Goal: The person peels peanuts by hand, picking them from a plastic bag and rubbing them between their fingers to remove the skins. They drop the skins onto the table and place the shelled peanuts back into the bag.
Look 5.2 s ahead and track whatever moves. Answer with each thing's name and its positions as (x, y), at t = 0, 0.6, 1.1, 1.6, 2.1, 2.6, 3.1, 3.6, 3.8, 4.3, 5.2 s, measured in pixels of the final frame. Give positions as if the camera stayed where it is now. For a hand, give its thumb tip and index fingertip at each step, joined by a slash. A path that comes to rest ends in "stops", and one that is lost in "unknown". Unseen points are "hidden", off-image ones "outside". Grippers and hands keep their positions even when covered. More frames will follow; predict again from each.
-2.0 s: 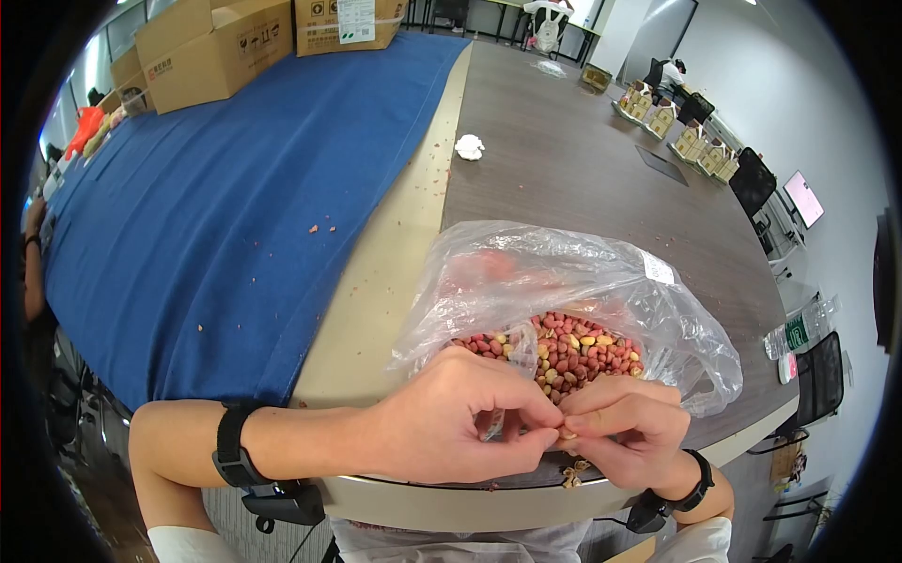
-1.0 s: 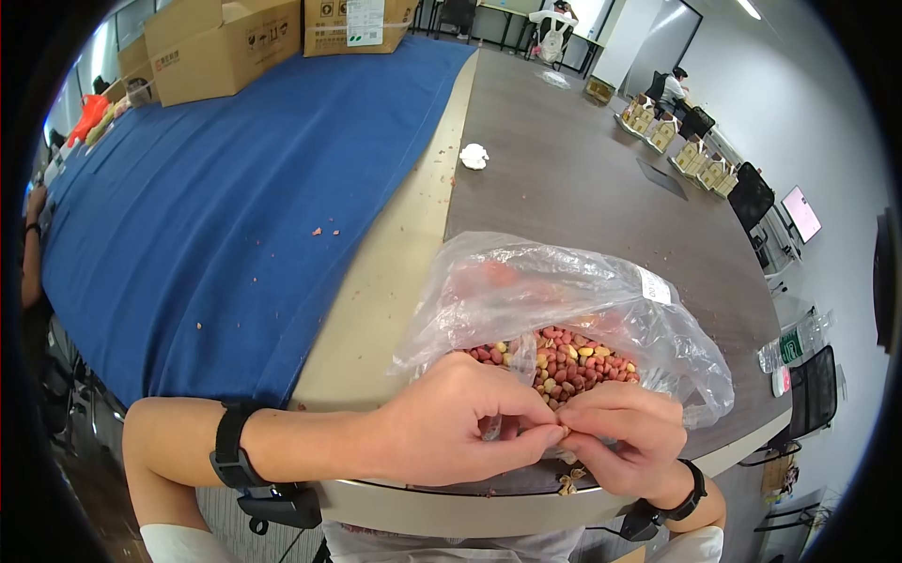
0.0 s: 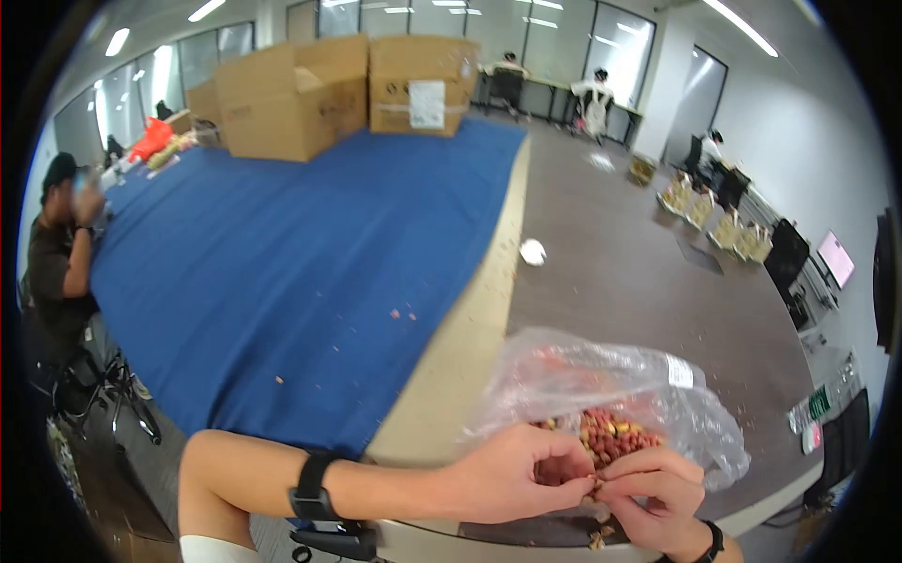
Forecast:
right hand: (603, 491)/(607, 483) (598, 484)/(609, 468) (603, 475)/(610, 464) (595, 485)/(607, 466) (592, 495)/(601, 478) stops

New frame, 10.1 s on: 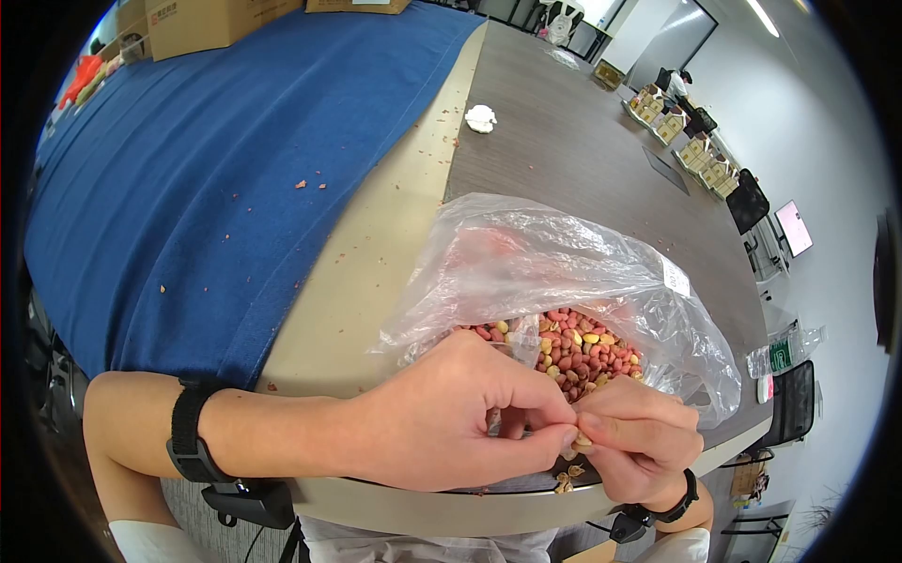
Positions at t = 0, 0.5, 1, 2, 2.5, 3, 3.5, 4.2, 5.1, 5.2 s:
left hand: (562, 445)/(571, 441) (563, 439)/(575, 434) (563, 441)/(576, 437) (564, 445)/(561, 436) (564, 441)/(564, 432) stops

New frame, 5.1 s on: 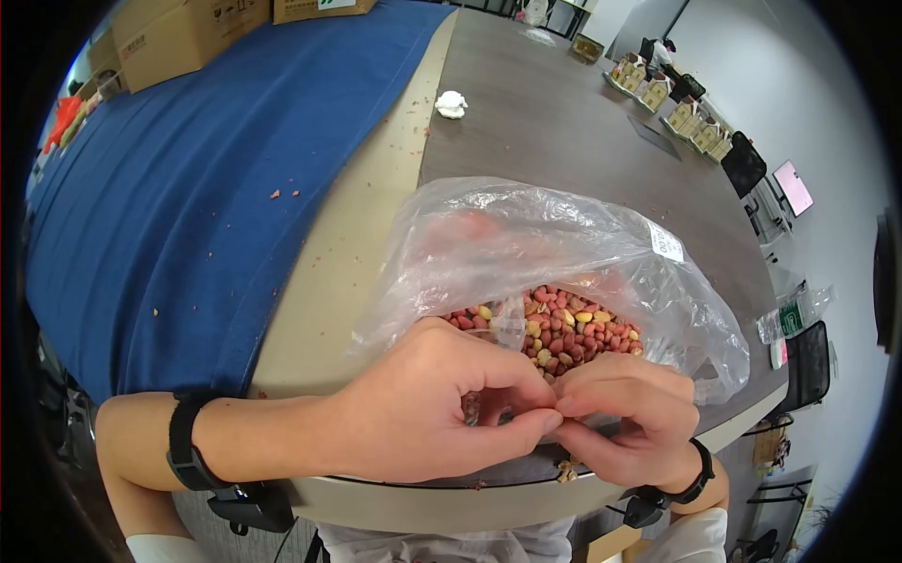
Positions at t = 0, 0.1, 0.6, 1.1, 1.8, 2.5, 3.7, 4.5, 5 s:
peanut kernel: (560, 414) (559, 417) (562, 415) (553, 415) (557, 410) (565, 412) (571, 416) (567, 430) (565, 429)
right hand: (552, 418)/(561, 399) (552, 418)/(562, 401) (558, 415)/(565, 402) (555, 412)/(561, 402) (556, 413)/(567, 399) (557, 423)/(568, 399) (556, 425)/(575, 403) (551, 438)/(567, 413) (547, 437)/(568, 411)

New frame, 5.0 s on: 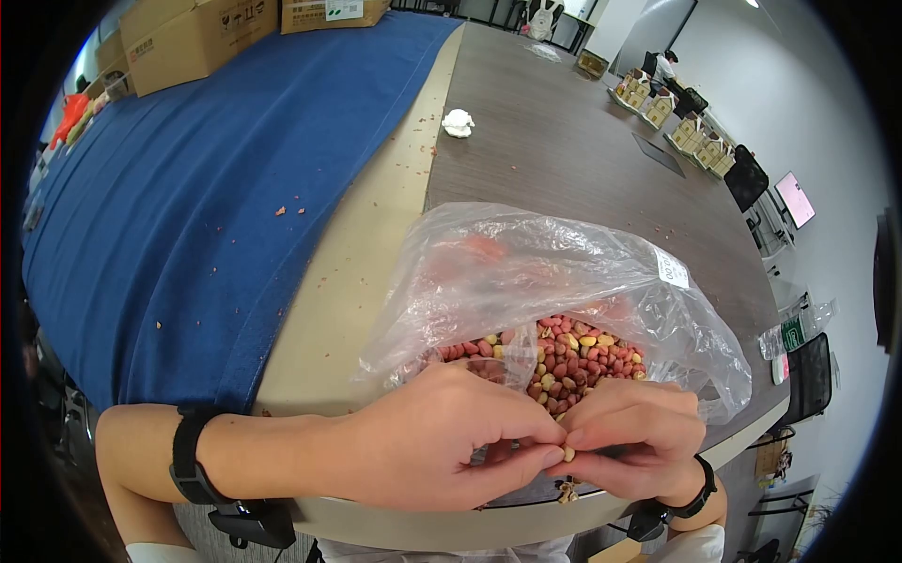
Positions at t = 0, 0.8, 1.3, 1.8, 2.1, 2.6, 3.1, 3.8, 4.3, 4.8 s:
peanut kernel: (568, 453) (560, 452) (568, 446) (566, 438) (554, 452) (565, 449) (578, 438) (569, 438) (574, 434) (571, 430)
left hand: (542, 460)/(558, 447) (539, 452)/(549, 444) (544, 450)/(556, 435) (541, 450)/(541, 439) (533, 454)/(530, 445) (528, 443)/(529, 429) (536, 443)/(552, 424) (536, 442)/(549, 428) (544, 445)/(555, 423) (545, 440)/(553, 420)
right hand: (550, 461)/(571, 437) (549, 457)/(567, 438) (555, 447)/(571, 430) (558, 440)/(572, 428) (546, 453)/(563, 440) (551, 451)/(577, 440) (568, 446)/(577, 422) (561, 444)/(567, 419) (567, 438)/(572, 414) (566, 433)/(571, 411)

